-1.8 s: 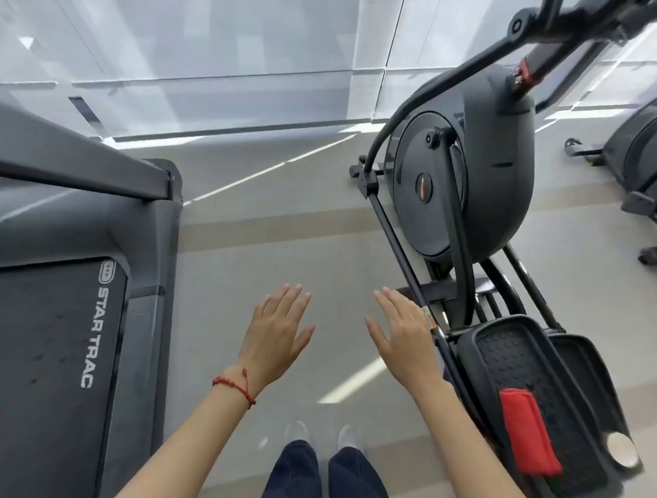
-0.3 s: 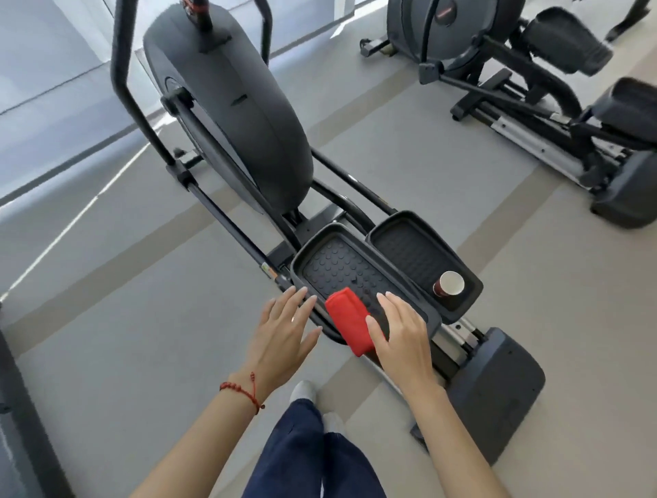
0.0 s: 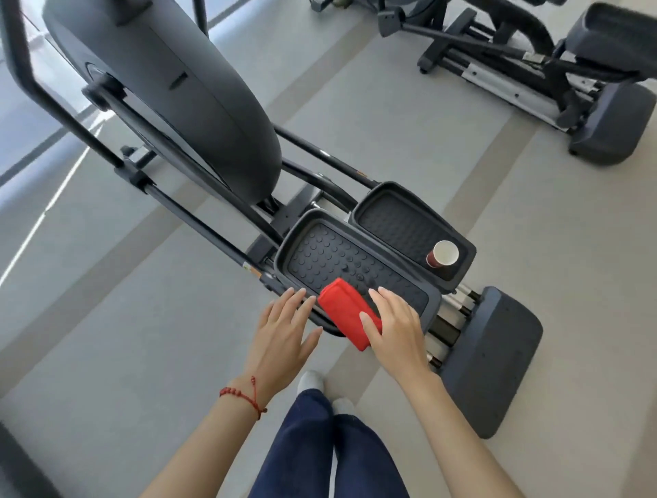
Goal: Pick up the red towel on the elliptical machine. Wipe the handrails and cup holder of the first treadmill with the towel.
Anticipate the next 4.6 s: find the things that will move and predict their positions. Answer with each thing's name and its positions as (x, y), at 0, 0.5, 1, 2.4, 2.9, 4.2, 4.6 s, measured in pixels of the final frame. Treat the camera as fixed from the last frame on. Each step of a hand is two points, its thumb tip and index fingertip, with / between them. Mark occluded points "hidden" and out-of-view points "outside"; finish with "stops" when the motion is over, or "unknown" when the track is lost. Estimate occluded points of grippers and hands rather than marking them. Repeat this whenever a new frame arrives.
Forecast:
red folded towel: (349, 313) (349, 313) (342, 310) (356, 326) (358, 332) outside outside
left hand: (320, 315)/(309, 305) (315, 305)/(305, 297) (317, 297)/(306, 297) (315, 318)/(305, 311) (312, 333)/(298, 325) outside outside
right hand: (364, 311)/(370, 293) (350, 297)/(357, 284) (337, 298)/(344, 281) (344, 318)/(368, 295) (345, 327)/(366, 293) outside outside

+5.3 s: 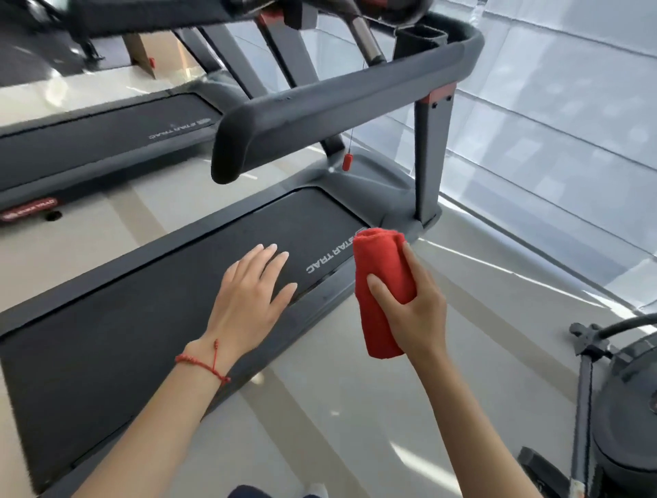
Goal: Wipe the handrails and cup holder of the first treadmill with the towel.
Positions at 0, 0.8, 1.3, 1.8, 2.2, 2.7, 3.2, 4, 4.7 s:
red folded towel: (383, 293) (300, 138) (289, 93) (279, 94) (304, 90) (311, 87) (323, 83) (337, 81) (364, 71)
left hand: (295, 275)/(282, 259) (233, 134)/(229, 117) (257, 119)/(245, 104) (258, 112)/(246, 94) (267, 112)/(262, 90) (270, 112)/(268, 92) (286, 102)/(281, 87) (300, 99)/(293, 84) (334, 102)/(320, 86)
right hand: (370, 277)/(403, 236) (286, 122)/(322, 85) (273, 79)/(294, 39) (262, 78)/(283, 46) (288, 69)/(306, 43) (302, 58)/(314, 41) (312, 59)/(322, 40) (324, 66)/(334, 42) (352, 57)/(359, 38)

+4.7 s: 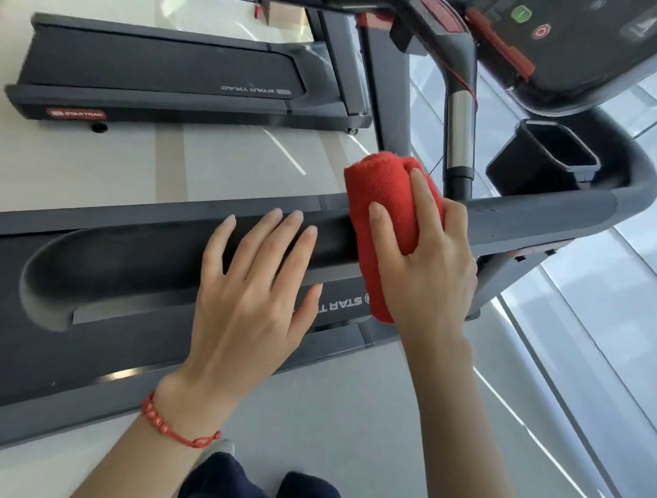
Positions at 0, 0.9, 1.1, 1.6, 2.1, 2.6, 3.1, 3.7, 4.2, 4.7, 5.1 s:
red folded towel: (390, 232) (437, 229) (474, 226) (494, 226) (520, 220) (562, 214) (567, 218) (594, 211) (608, 210) (643, 170) (586, 157)
left hand: (306, 266)/(297, 224) (388, 261)/(374, 216) (381, 261)/(373, 215) (385, 257)/(374, 215) (433, 247)/(425, 211) (483, 247)/(475, 211) (475, 243)/(475, 211) (522, 238)/(526, 203) (537, 226)/(523, 204) (563, 210)/(538, 188) (558, 212)/(534, 187)
right hand: (375, 205)/(416, 164) (427, 208)/(454, 168) (459, 203)/(494, 169) (486, 201)/(520, 172) (517, 196)/(544, 167) (553, 192)/(579, 163) (564, 198)/(581, 165) (593, 190)/(615, 164) (610, 194)/(616, 163) (651, 147)/(651, 114) (583, 147)/(553, 117)

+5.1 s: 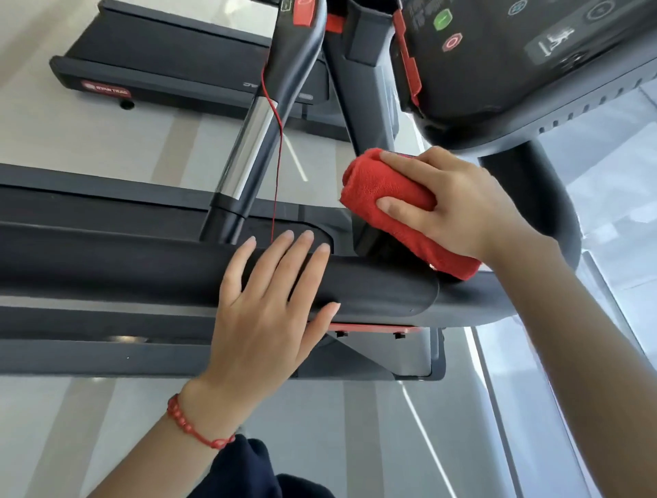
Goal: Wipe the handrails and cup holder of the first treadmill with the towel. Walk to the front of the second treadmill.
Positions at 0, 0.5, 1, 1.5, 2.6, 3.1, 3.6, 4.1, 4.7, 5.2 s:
red folded towel: (407, 213) (401, 209) (454, 224) (462, 224) (469, 270) (438, 410) (276, 482) outside outside outside
left hand: (328, 283)/(312, 240) (324, 283)/(315, 240) (324, 281)/(315, 238) (323, 281)/(313, 238) (317, 305)/(305, 259) (288, 417)/(270, 369) outside/(127, 459) outside outside outside
right hand: (380, 196)/(378, 148) (374, 194)/(380, 147) (433, 213)/(434, 166) (442, 213)/(441, 169) (453, 249)/(459, 193) (429, 404)/(459, 333) (258, 482)/(284, 402) outside outside outside

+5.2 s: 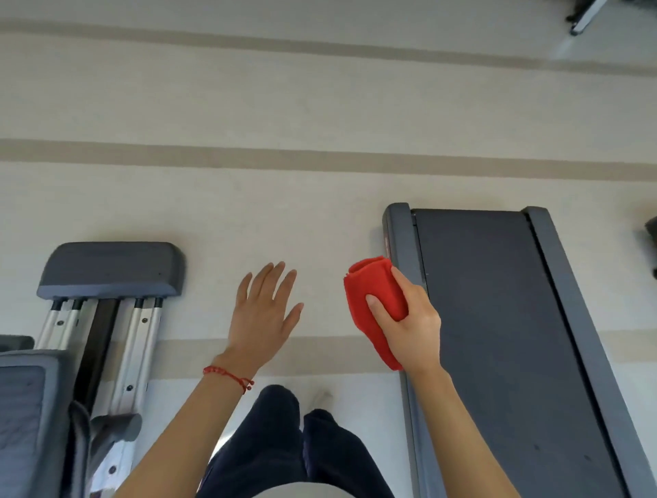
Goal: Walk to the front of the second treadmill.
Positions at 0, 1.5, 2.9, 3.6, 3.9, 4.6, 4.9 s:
red folded towel: (377, 308) (349, 24) outside outside outside outside outside
left hand: (300, 292)/(287, 278) (303, 15)/(294, 23) outside outside outside outside outside
right hand: (371, 294)/(393, 262) (346, 14)/(360, 2) outside outside outside outside outside

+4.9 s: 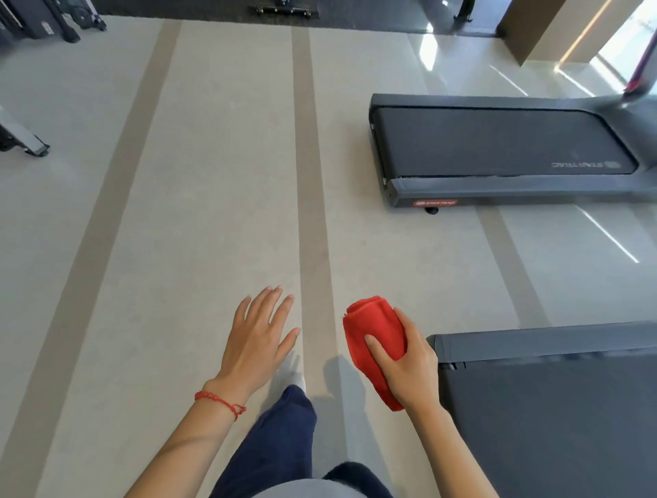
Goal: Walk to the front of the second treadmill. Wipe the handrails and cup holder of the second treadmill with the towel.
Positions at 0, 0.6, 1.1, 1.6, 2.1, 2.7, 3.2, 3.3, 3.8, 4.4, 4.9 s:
red folded towel: (376, 348) (410, 217) (467, 173) (515, 157) (576, 170) outside outside outside outside outside outside
left hand: (299, 315)/(283, 311) (360, 185)/(344, 196) (426, 142)/(415, 144) (481, 124)/(482, 124) (558, 130)/(551, 137) outside outside outside outside outside outside
right hand: (368, 334)/(392, 302) (406, 206)/(425, 191) (465, 161)/(487, 157) (519, 146)/(547, 156) (585, 160)/(614, 175) outside outside outside outside outside outside

